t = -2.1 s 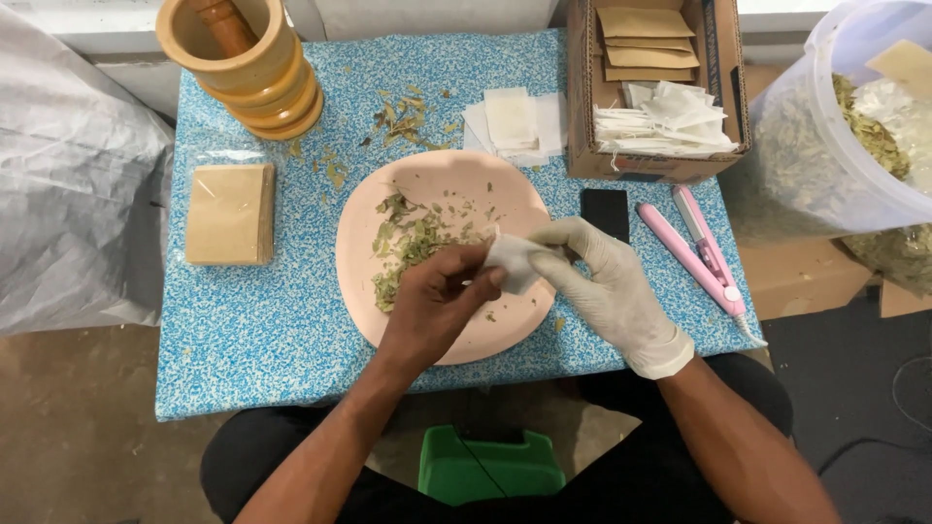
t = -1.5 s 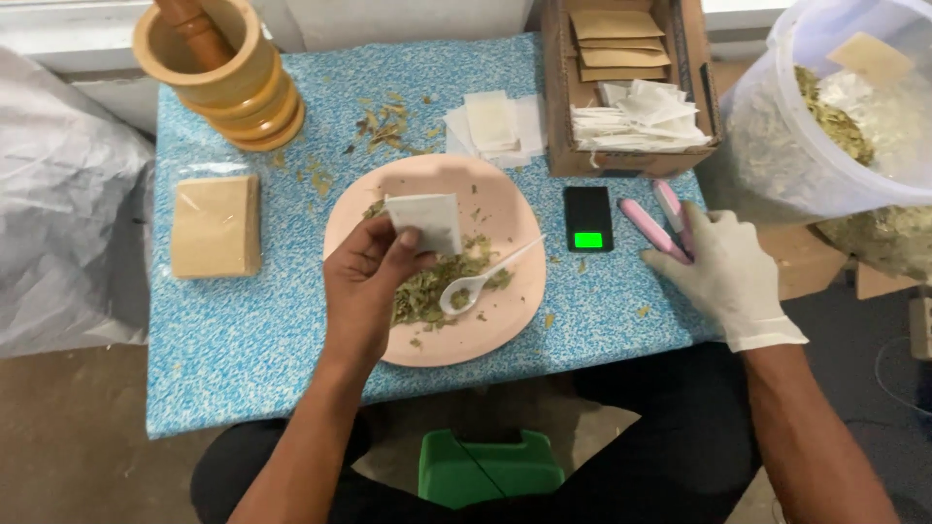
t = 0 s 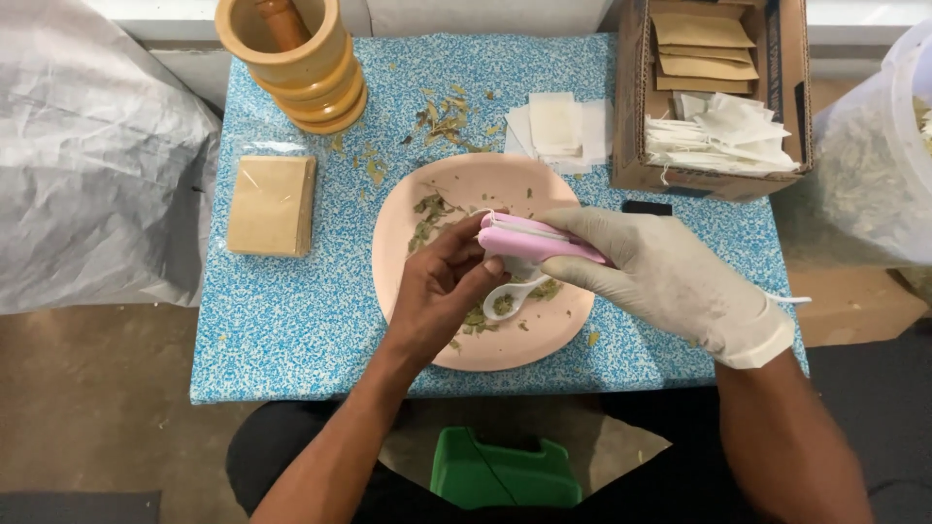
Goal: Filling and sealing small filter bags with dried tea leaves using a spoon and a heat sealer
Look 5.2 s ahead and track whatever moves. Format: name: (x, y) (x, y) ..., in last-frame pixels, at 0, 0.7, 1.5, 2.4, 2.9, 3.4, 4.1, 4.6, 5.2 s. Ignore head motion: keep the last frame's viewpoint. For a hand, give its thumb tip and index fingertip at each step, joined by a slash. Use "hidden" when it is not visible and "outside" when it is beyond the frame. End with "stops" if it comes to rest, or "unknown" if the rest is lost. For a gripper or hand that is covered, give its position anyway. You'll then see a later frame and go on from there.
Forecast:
white filter tea bag: (518, 266) (517, 263) (515, 262) (502, 245) (501, 251) (497, 250) (502, 240) (507, 224) (515, 152)
pink heat sealer: (539, 240) (539, 241) (538, 243) (525, 219) (517, 225) (521, 223) (526, 216) (531, 203) (542, 127)
left hand: (501, 266)/(500, 215) (503, 260)/(507, 216) (500, 259)/(500, 222) (486, 244)/(490, 228) (487, 243)/(492, 220) (485, 238)/(491, 226) (481, 224)/(483, 224) (491, 200)/(490, 186) (503, 130)/(514, 118)
right hand: (549, 265)/(523, 226) (546, 270)/(523, 228) (548, 277)/(528, 219) (537, 256)/(528, 199) (535, 256)/(514, 207) (526, 248)/(510, 212) (536, 232)/(525, 213) (534, 221)/(528, 184) (558, 156)/(546, 103)

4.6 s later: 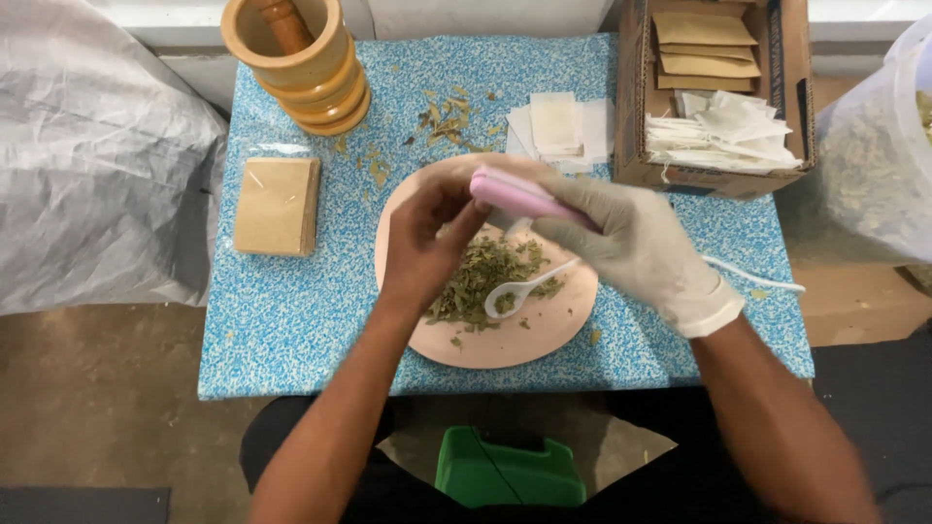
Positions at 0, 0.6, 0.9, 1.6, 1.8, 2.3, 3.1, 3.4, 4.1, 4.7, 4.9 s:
white filter tea bag: (507, 221) (514, 150) (518, 167) (524, 180) stops
pink heat sealer: (529, 199) (537, 122) (541, 138) (549, 152) (547, 153) (546, 155) (544, 152) (545, 148) stops
left hand: (490, 198)/(490, 184) (501, 129)/(513, 116) (502, 151)/(510, 136) (513, 154)/(520, 160) (510, 157)/(517, 163) (509, 162)/(517, 162) (511, 155)/(514, 160) (517, 160)/(516, 161) (511, 157)/(516, 156) stops
right hand: (533, 219)/(527, 182) (555, 153)/(543, 101) (552, 172)/(544, 114) (557, 187)/(553, 141) (556, 189)/(548, 146) (555, 187)/(546, 144) (543, 185)/(543, 128) (549, 173)/(548, 121) stops

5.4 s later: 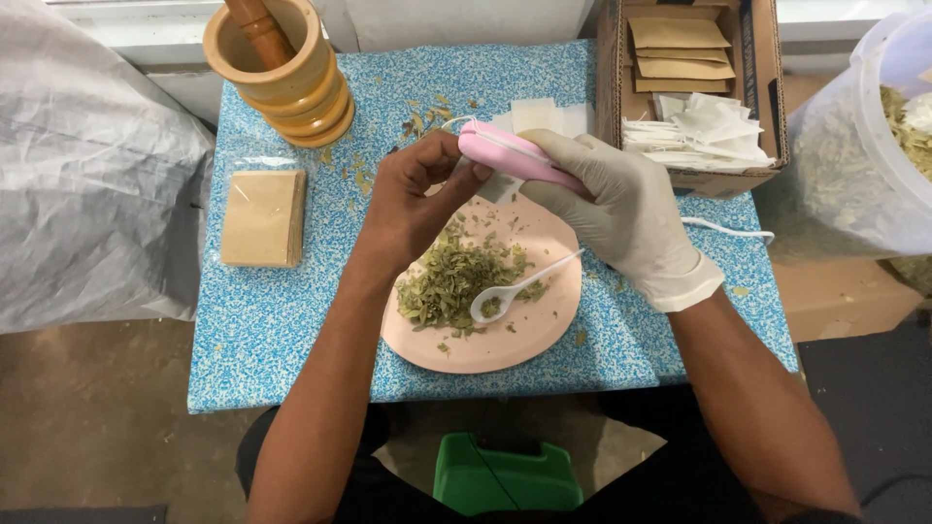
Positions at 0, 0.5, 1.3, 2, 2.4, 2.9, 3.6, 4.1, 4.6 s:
white filter tea bag: (499, 186) (500, 187) (497, 186) (500, 191) (479, 158) (472, 155) (471, 155) (473, 158) (522, 226)
pink heat sealer: (520, 156) (520, 160) (521, 163) (521, 166) (572, 168) (667, 185) (713, 238) (708, 245) (710, 265)
left hand: (487, 166)/(487, 163) (488, 170)/(491, 164) (492, 171)/(496, 166) (493, 171)/(498, 169) (470, 159)/(475, 157) (462, 157)/(458, 163) (464, 154)/(448, 174) (463, 160)/(460, 164) (514, 226)/(519, 227)
right hand: (525, 183)/(522, 133) (520, 191)/(521, 143) (524, 192)/(523, 145) (516, 195)/(516, 143) (565, 205)/(572, 146) (667, 219)/(676, 158) (704, 262)/(732, 250) (688, 267)/(735, 246) (652, 234)/(668, 140)

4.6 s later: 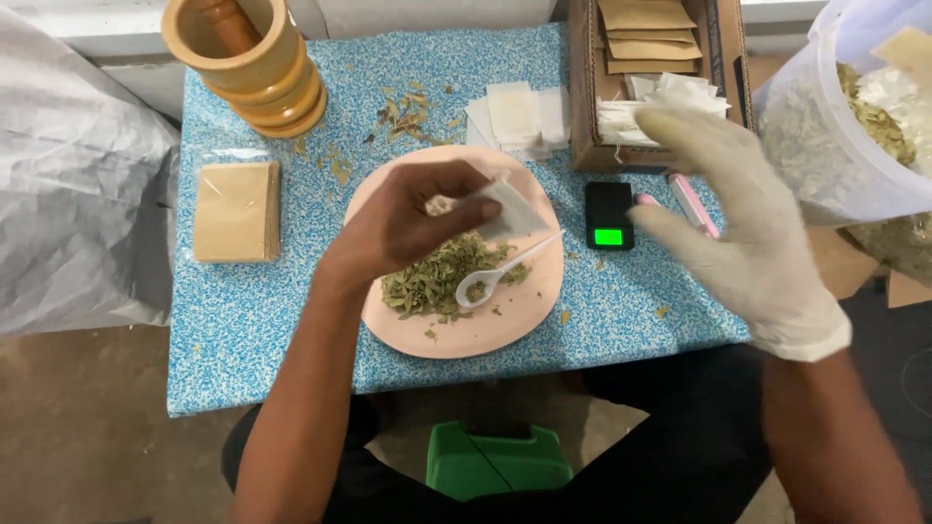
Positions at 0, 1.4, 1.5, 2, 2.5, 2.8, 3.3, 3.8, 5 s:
white plastic spoon: (497, 275) (497, 275) (497, 275) (497, 275) (491, 284) (497, 264) (447, 236) (494, 269) (474, 259)
left hand: (496, 208)/(500, 210) (401, 148)/(415, 127) (391, 143)/(403, 123) (344, 132)/(355, 114) (350, 147)/(363, 130) (354, 153)/(366, 132) stops
right hand: (630, 208)/(643, 115) (710, 49)/(704, 58) (678, 110)/(693, 93) (593, 182)/(582, 163) (523, 275)/(519, 262) (529, 250)/(541, 246) (494, 222)/(495, 234) (546, 247)/(541, 254) (511, 239)/(514, 265)

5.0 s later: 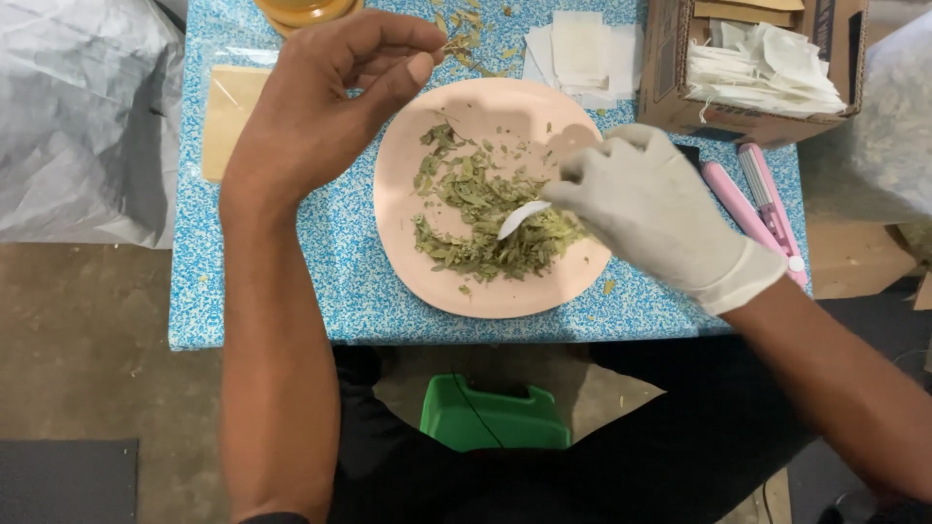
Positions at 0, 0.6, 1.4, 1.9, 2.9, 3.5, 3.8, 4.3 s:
white plastic spoon: (527, 213) (521, 188) (535, 223) (565, 179) (488, 170) (495, 147) (457, 126) (443, 150)
right hand: (567, 195)/(568, 224) (562, 179)/(556, 192) (581, 221)/(561, 213) (595, 185)/(596, 173) (524, 159)/(517, 155) (552, 141)/(538, 130) (519, 119)/(486, 110) (490, 138)/(466, 136)

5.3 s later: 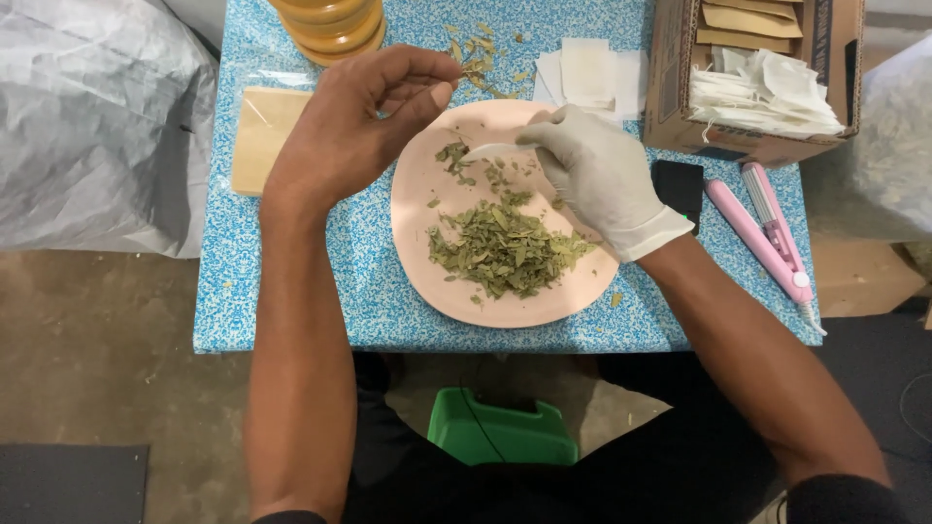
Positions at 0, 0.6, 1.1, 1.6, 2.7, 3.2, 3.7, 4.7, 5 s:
white plastic spoon: (495, 148) (484, 158) (535, 132) (515, 188) (600, 228) (551, 234) (567, 239) (539, 231) (533, 233)
right hand: (544, 143)/(519, 137) (533, 144)/(510, 144) (588, 128)/(558, 117) (552, 178)/(534, 174) (648, 220)/(629, 211) (576, 231)/(563, 222) (615, 221)/(600, 217) (590, 224)/(565, 210) (576, 237)/(556, 215)

